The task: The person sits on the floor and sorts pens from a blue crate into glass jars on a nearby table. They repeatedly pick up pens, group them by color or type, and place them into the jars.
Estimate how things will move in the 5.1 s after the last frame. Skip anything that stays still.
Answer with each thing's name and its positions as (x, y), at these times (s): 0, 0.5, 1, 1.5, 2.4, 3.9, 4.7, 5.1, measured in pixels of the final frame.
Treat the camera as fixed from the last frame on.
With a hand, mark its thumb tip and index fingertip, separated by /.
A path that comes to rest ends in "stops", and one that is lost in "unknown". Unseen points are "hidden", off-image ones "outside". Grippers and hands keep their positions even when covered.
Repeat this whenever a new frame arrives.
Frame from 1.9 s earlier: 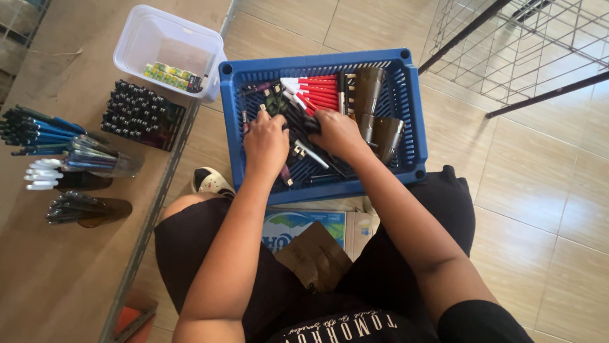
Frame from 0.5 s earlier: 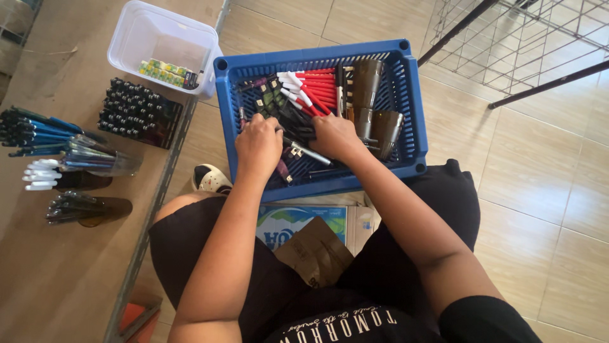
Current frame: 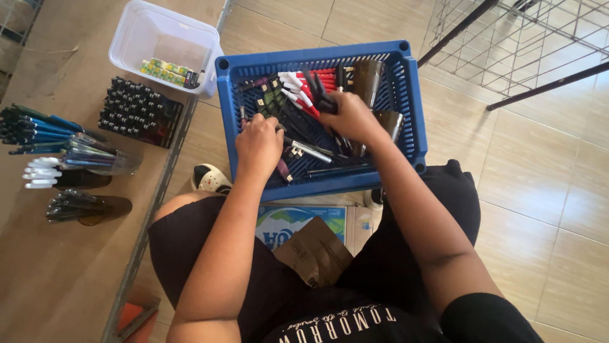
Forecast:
bunch of black pens: (325, 105) (313, 134) (314, 131) (321, 130) (349, 105) (344, 82) (342, 98) (339, 97)
left hand: (283, 132)/(276, 129) (284, 131)/(277, 129) (283, 129)/(279, 128) (284, 127)/(275, 129) (279, 123)/(268, 125) (270, 102)/(260, 106) (329, 114)/(347, 116) (319, 103)/(345, 123)
right hand: (323, 119)/(325, 110) (322, 156)/(322, 137) (320, 151)/(323, 141) (329, 151)/(332, 135) (339, 120)/(342, 118) (335, 100)/(345, 72) (337, 92)/(329, 88) (330, 90)/(316, 87)

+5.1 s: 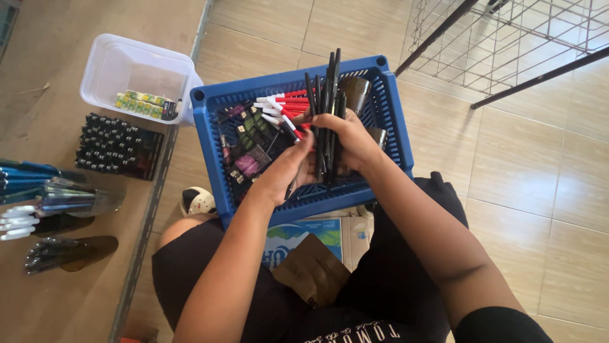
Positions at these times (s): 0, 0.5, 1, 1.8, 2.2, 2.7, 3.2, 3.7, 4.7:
bunch of black pens: (326, 124) (322, 123) (328, 125) (336, 139) (321, 137) (313, 137) (305, 137) (305, 137) (299, 138)
left hand: (307, 132)/(335, 148) (320, 155)/(327, 152) (321, 158)/(327, 155) (344, 159)/(351, 160) (332, 158)/(331, 163) (310, 151)/(318, 160) (309, 157)/(318, 156) (305, 155)/(315, 146) (295, 152)/(303, 133)
right hand: (317, 118)/(303, 115) (317, 123)/(304, 119) (323, 127)/(310, 116) (338, 128)/(319, 126) (325, 134)/(316, 112) (327, 113)/(313, 104) (326, 109)/(305, 99) (335, 103)/(313, 90) (350, 98)/(327, 82)

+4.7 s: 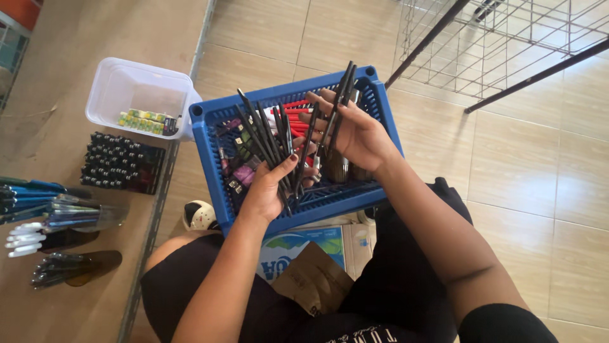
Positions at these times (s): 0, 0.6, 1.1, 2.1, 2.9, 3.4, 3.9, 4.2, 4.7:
bunch of black pens: (297, 145) (285, 148) (284, 149) (292, 147) (301, 144) (302, 142) (303, 139) (304, 140) (312, 145)
left hand: (293, 158)/(301, 140) (288, 153)/(293, 136) (294, 154)/(299, 138) (306, 158)/(312, 143) (302, 156)/(309, 140) (305, 155)/(312, 147) (302, 155)/(312, 140) (306, 157)/(319, 148) (306, 160)/(317, 152)
right hand: (344, 105)/(322, 90) (337, 107)/(316, 99) (332, 114)/(322, 111) (326, 125)/(328, 129) (342, 113)/(329, 122) (310, 139)/(308, 132) (338, 114)/(326, 121) (316, 131)/(309, 127) (315, 132)/(312, 125)

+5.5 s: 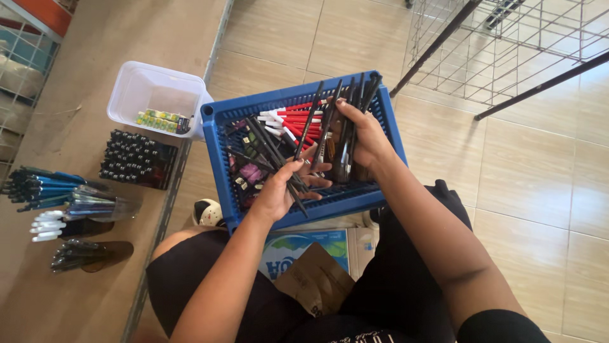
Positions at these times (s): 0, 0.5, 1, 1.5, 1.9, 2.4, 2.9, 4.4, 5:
bunch of black pens: (328, 138) (328, 138) (328, 143) (322, 147) (325, 145) (324, 144) (332, 138) (401, 116) (353, 133)
left hand: (298, 160)/(317, 146) (306, 165)/(326, 156) (300, 160)/(321, 164) (309, 168)/(334, 166) (305, 169)/(332, 162) (304, 172)/(329, 162) (311, 174)/(329, 158) (238, 123)/(248, 124) (315, 159)/(324, 158)
right hand: (342, 105)/(331, 104) (335, 109)/(320, 116) (323, 126)/(319, 125) (315, 136)/(317, 139) (319, 134)/(317, 134) (319, 132)/(320, 133) (324, 122)/(322, 124) (399, 102)/(391, 101) (340, 116)/(331, 114)

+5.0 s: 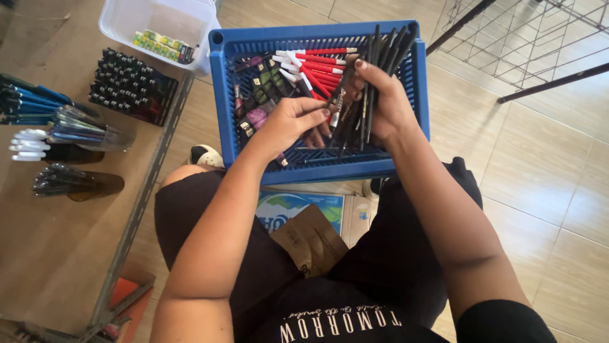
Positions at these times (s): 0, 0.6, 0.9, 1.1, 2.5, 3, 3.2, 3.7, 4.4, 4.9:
bunch of black pens: (369, 88) (350, 89) (329, 98) (326, 96) (326, 91) (326, 91) (325, 90) (318, 95) stops
left hand: (324, 112)/(332, 114) (334, 104)/(346, 110) (339, 116)/(344, 117) (332, 108)/(340, 113) (310, 101)/(324, 92) (307, 97)/(322, 84) (305, 99)/(320, 86) (301, 99)/(313, 87) (308, 106)/(309, 90) (306, 106)/(308, 94)
right hand: (360, 64)/(349, 61) (344, 66)/(338, 65) (317, 79)/(311, 87) (316, 79)/(309, 95) (348, 59)/(325, 52) (348, 66)/(320, 56) (348, 66)/(320, 57) (339, 72)/(317, 68) (331, 85)/(312, 68) (333, 81)/(313, 67)

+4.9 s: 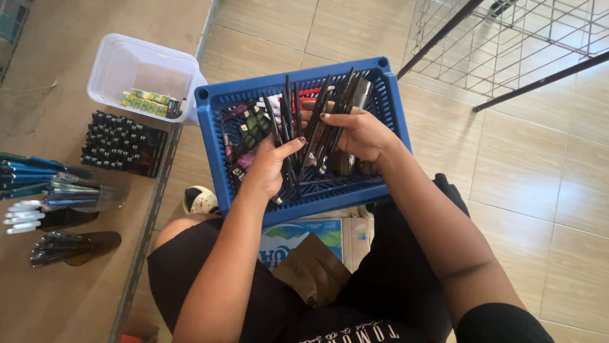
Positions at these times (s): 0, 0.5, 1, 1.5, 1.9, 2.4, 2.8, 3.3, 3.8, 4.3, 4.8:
left hand: (302, 140)/(303, 129) (299, 139)/(301, 130) (295, 139)/(301, 126) (297, 142)/(305, 125) (294, 143)/(305, 126) (302, 144)/(308, 137) (306, 143)/(312, 136) (306, 142)/(307, 138) (298, 133)/(313, 135) (289, 131)/(311, 120) (262, 128)/(288, 92)
right hand: (325, 117)/(305, 105) (333, 107)/(312, 96) (343, 100)/(325, 91) (331, 102)/(316, 98) (334, 101)/(316, 95) (328, 106)/(317, 101) (324, 112)/(320, 105) (316, 116)/(316, 102) (322, 110)/(319, 100) (340, 99)/(334, 94) (339, 98)/(331, 94)

